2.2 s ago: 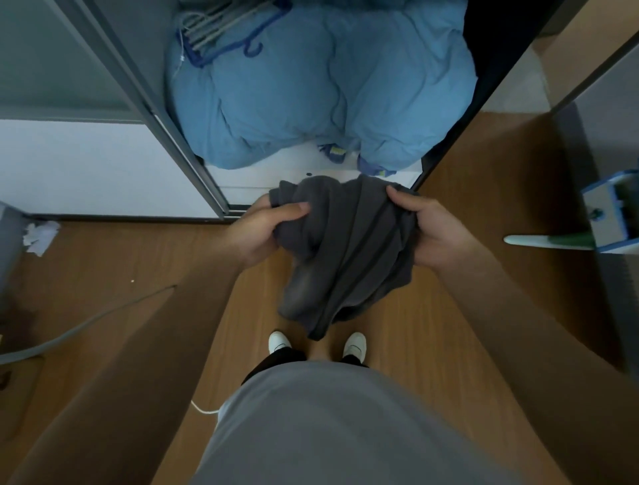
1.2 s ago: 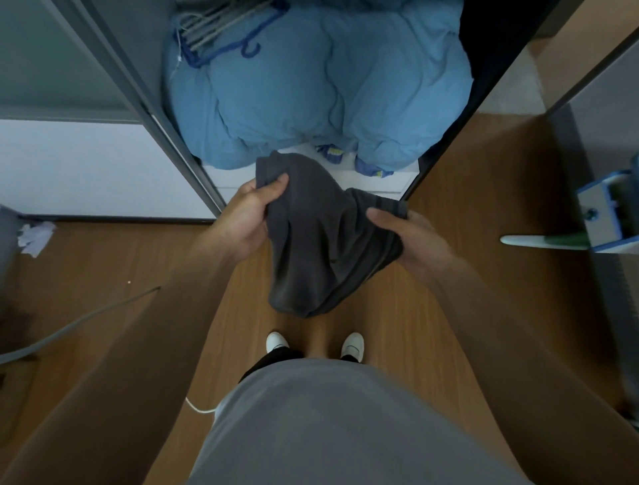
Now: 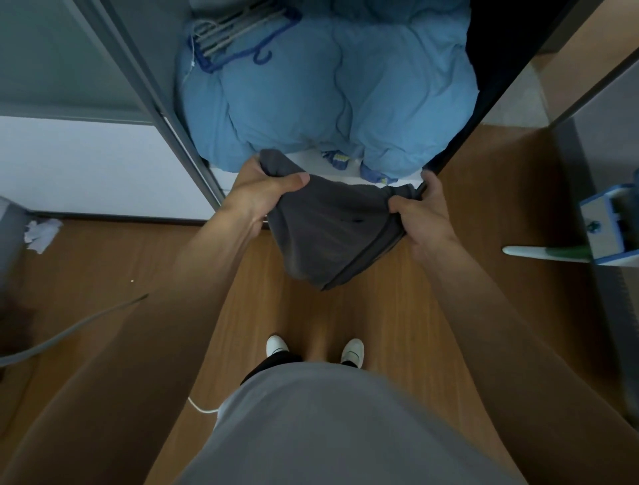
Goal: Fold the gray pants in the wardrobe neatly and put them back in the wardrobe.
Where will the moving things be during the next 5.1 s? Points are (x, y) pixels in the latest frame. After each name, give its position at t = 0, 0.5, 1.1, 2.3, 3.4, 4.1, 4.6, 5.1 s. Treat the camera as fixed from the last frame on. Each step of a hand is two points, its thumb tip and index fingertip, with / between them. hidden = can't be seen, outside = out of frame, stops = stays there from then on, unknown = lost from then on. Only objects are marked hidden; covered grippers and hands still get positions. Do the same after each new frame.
gray pants: (332, 225) (322, 232) (317, 200) (329, 193) (298, 219) (256, 163) outside outside
left hand: (313, 178)/(286, 162) (282, 201)/(279, 139) (277, 158)/(274, 137) (282, 102)/(306, 107) (277, 153)/(286, 165) (211, 172)/(219, 148) outside outside
right hand: (387, 206)/(410, 172) (376, 220)/(373, 181) (394, 166)/(382, 167) (366, 182)/(377, 161) (328, 230)/(329, 219) (299, 104)/(286, 109) outside outside

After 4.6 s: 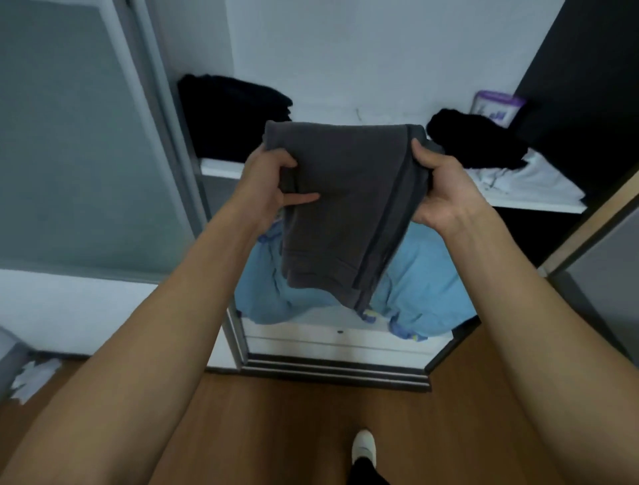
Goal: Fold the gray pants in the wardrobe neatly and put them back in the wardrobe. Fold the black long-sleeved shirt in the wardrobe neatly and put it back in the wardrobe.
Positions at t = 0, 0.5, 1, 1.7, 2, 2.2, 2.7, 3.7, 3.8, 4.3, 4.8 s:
gray pants: (349, 205) outside (341, 127) (332, 130) (334, 144) (330, 148) (328, 142) stops
black long-sleeved shirt: (477, 140) (477, 140) (477, 140) (477, 140) (477, 140) (477, 140) (477, 140) (578, 84) (577, 92) (617, 87) (542, 169)
left hand: (293, 169)/(297, 143) outside (319, 104)/(311, 119) (326, 122)/(317, 113) (326, 130)/(317, 124) (328, 130)/(325, 119) (349, 120)/(356, 98) (490, 119)/(491, 130) (484, 132)/(488, 129) (479, 157)/(496, 149) (440, 169)/(453, 172)
right hand: (406, 148)/(385, 151) outside (365, 110)/(362, 133) (349, 112)/(354, 122) (360, 123)/(374, 127) (338, 122)/(345, 120) (401, 130)/(402, 125) (487, 158)/(488, 153) (496, 162)/(497, 160) (515, 130)/(506, 129) (467, 241)/(467, 230)

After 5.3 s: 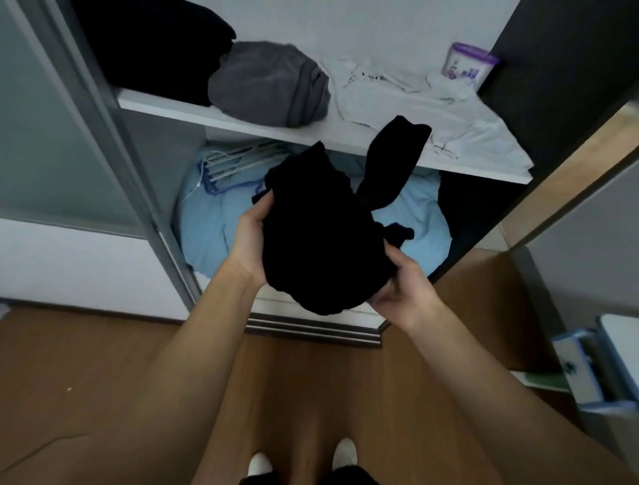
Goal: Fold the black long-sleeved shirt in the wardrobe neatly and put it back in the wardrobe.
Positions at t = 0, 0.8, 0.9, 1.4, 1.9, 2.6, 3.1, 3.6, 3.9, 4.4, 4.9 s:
black long-sleeved shirt: (324, 235) (404, 284) (412, 294) (396, 273) (388, 261) (359, 304) (394, 296) (397, 312) (392, 306) (373, 291) (365, 328)
left hand: (277, 190)/(305, 197) (431, 239)/(419, 258) (427, 225)/(409, 252) (377, 197)/(396, 207) (376, 282)/(375, 277) (395, 225)/(412, 244) (355, 264)/(341, 238) (334, 260)/(349, 267) (398, 207)/(399, 228) (407, 219)/(414, 227) (382, 258)/(386, 258)
right hand: (378, 240)/(360, 236) (450, 201)/(432, 199) (459, 201)/(440, 202) (493, 191)/(478, 184) (485, 161)/(478, 142) (374, 306)/(384, 265) (437, 244)/(454, 253) (484, 263)/(480, 260) (446, 291)/(436, 279) (399, 278)/(424, 309) (423, 254)/(406, 259)

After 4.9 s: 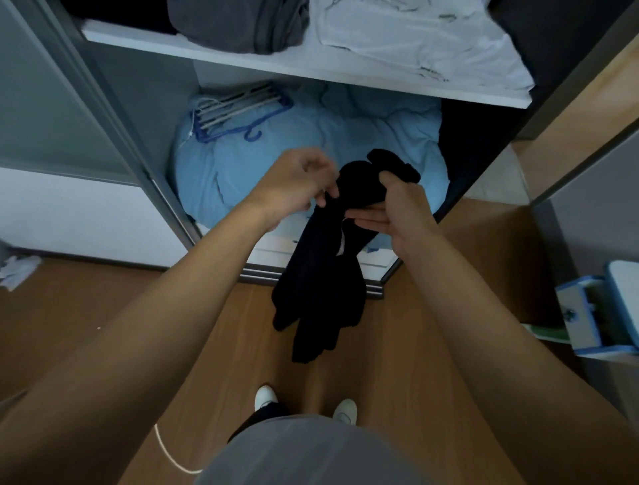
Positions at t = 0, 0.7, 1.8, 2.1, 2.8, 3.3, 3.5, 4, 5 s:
black long-sleeved shirt: (327, 255) (346, 223) (337, 250) (338, 236) (353, 249) (336, 277) (338, 266) (347, 270) (338, 269)
left hand: (332, 176)/(335, 175) (316, 175)/(332, 171) (267, 190)/(266, 203) (258, 168)/(258, 186) (274, 183)/(269, 189) (262, 225)/(251, 220) (284, 212)/(272, 225) (356, 212)/(359, 231) (349, 220)/(360, 216)
right hand: (378, 173)/(364, 182) (421, 174)/(391, 200) (417, 181)/(401, 192) (419, 196)/(409, 203) (449, 197)/(441, 204) (422, 254)/(429, 251) (436, 227)/(442, 228) (379, 208)/(373, 224) (379, 232)/(377, 222)

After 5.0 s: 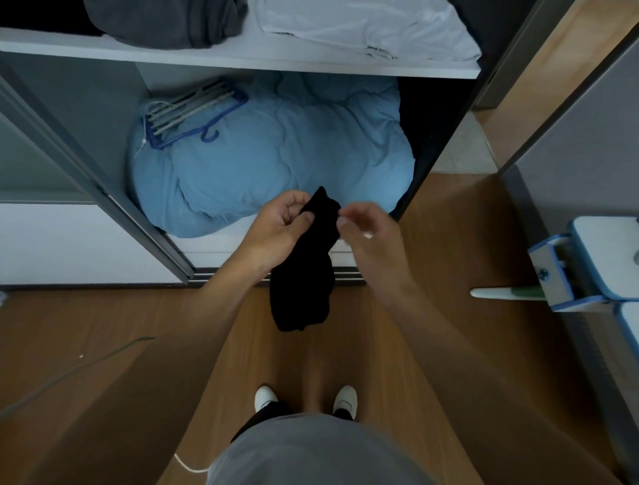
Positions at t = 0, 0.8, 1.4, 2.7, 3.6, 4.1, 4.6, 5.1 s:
black long-sleeved shirt: (305, 265) (302, 290) (325, 267) (281, 249) (304, 289) (293, 289) (303, 271) (305, 270)
left hand: (309, 214)/(319, 208) (312, 221)/(308, 214) (293, 280)/(285, 286) (191, 243)/(203, 235) (216, 251)/(229, 253) unknown
right hand: (340, 222)/(336, 212) (321, 214)/(334, 227) (317, 197)/(328, 207) (336, 216)/(320, 223) (296, 257)/(287, 254) (272, 256)/(262, 251) (258, 212)/(261, 202) (306, 170)/(309, 179)

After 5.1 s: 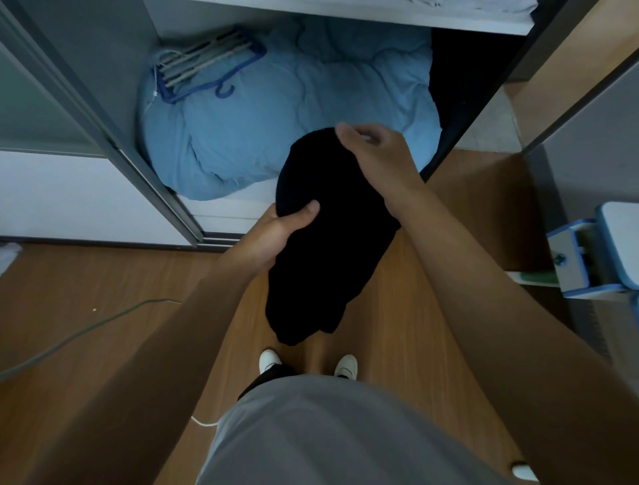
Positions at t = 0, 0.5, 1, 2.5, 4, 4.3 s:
black long-sleeved shirt: (327, 235) (311, 239) (333, 242) (306, 266) (332, 249) (324, 251)
left hand: (320, 200)/(326, 194) (298, 187)/(301, 191) (308, 184)/(320, 197) (293, 214)/(302, 226) (300, 214)/(299, 201) (302, 213)/(281, 188)
right hand: (337, 125)/(338, 137) (351, 230)/(344, 235) (379, 185)/(363, 183) (347, 234)/(343, 227) (382, 224)/(390, 206) (358, 260)/(366, 217)

